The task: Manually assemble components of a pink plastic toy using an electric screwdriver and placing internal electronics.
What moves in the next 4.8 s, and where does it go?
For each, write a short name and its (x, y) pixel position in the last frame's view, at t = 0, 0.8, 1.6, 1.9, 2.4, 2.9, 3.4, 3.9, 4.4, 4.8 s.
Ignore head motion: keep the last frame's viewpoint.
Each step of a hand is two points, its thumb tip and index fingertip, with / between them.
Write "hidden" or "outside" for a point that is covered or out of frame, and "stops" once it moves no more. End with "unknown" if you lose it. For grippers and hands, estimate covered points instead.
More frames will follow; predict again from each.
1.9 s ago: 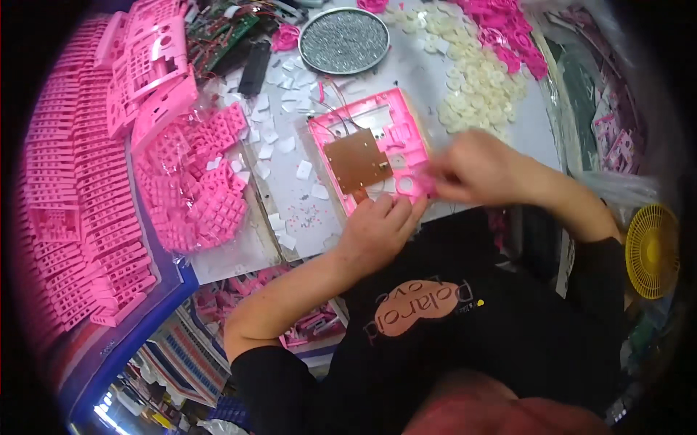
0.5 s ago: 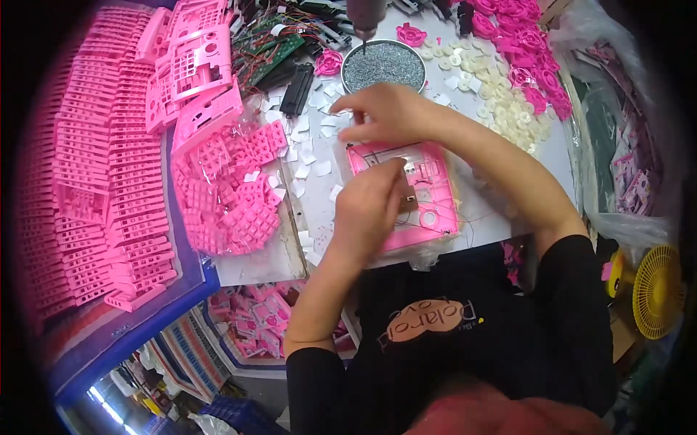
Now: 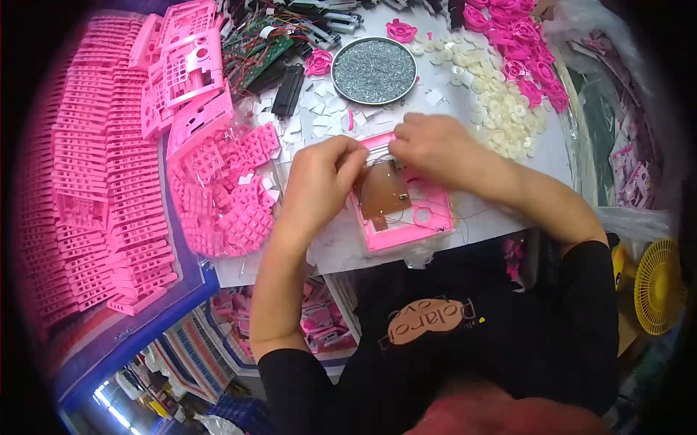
left hand: (361, 154)/(360, 148) (352, 150)/(358, 147) (391, 169)/(390, 161) (399, 176)/(399, 171) (393, 157)/(384, 152) (393, 153)/(390, 149) (397, 149)/(394, 146) (363, 145)/(353, 142) (397, 174)/(394, 167) (385, 178)/(381, 172)
right hand: (409, 158)/(405, 152) (399, 190)/(377, 164) (416, 192)/(421, 186) (419, 193)/(421, 185) (417, 174)/(412, 165) (423, 179)/(411, 169) (416, 181)/(405, 165) (431, 171)/(414, 162) (427, 164)/(420, 154) (415, 169)/(419, 163)

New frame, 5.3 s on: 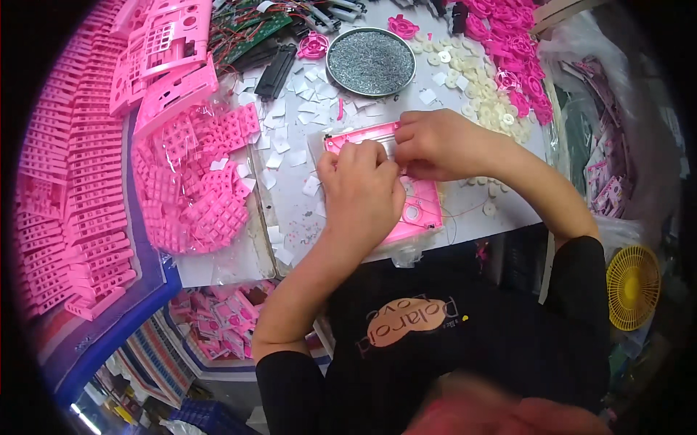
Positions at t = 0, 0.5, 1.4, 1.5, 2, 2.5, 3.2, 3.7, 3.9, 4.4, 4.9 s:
left hand: (395, 182)/(392, 172) (391, 172)/(386, 171) (384, 171)/(384, 168) (385, 169)/(386, 166) (378, 180)/(384, 169) (379, 199)/(387, 176) (338, 134)/(331, 130) (369, 152)/(360, 148) (372, 160)/(366, 155) (367, 165)/(365, 162) (359, 170)/(359, 166)
right hand: (415, 169)/(411, 164) (412, 165)/(412, 155) (440, 163)/(445, 154) (444, 164)/(450, 155) (443, 167)/(449, 159) (395, 168)/(396, 162) (393, 144)/(397, 136) (383, 149)/(381, 144) (389, 158)/(387, 151) (402, 182)/(384, 154) (421, 51)/(413, 27)

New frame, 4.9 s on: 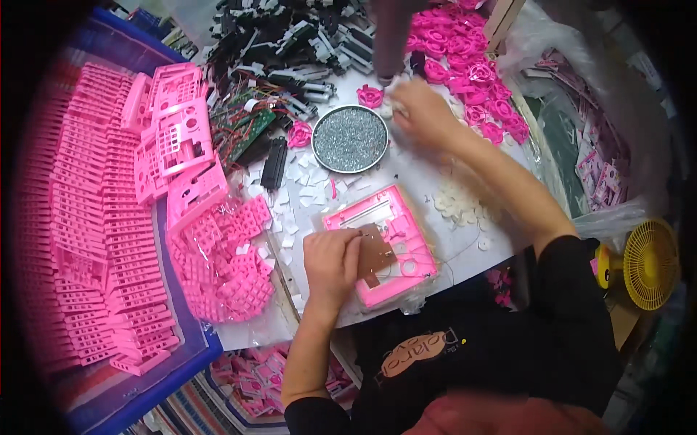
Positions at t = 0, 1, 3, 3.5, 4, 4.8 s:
electric screwdriver: (392, 24) (392, 24) (392, 24) (392, 24) (426, 27) (480, 38)
left hand: (357, 240)/(355, 236) (351, 234)/(348, 229) (355, 253)/(350, 248) (356, 241)/(352, 237) (328, 147)/(320, 147) (344, 145)/(336, 154)
right hand: (389, 116)/(377, 96) (386, 226)/(378, 209) (388, 265)/(373, 246) (395, 251)/(376, 236) (395, 257)/(364, 232) (443, 67)/(417, 18)

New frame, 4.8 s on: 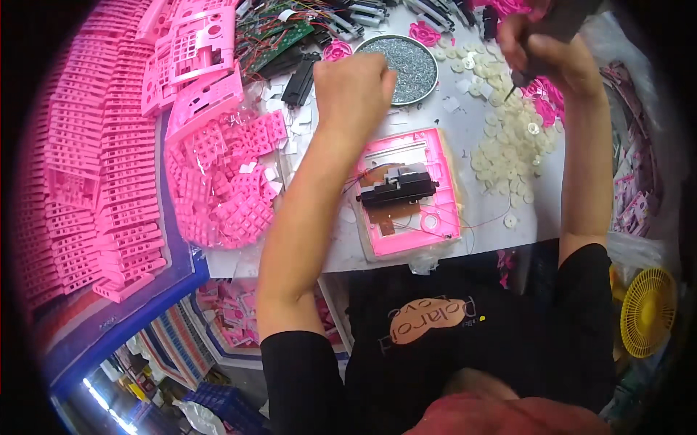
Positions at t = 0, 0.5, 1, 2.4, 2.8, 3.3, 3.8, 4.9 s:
electric screwdriver: (563, 20) (545, 172) (557, 166) (485, 180) (475, 193) (474, 215) (467, 206) hidden
black and grey plastic module: (397, 188) (423, 174) (426, 167) (416, 188) (419, 185) (420, 183) (419, 184) (400, 148)
left hand: (392, 72)/(380, 79) (426, 211)/(427, 204) (442, 205)/(431, 204) (402, 210)/(389, 189) (405, 211)/(390, 186) (407, 211)/(391, 186) (405, 208)/(394, 190) (391, 193)/(374, 157)
right hand: (537, 23)/outside (543, 213)/(527, 140) (522, 183)/(517, 136) (411, 215)/(411, 167) (414, 215)/(411, 173) (409, 229)/(417, 187) (391, 225)/(395, 194) (405, 135)/(412, 116)

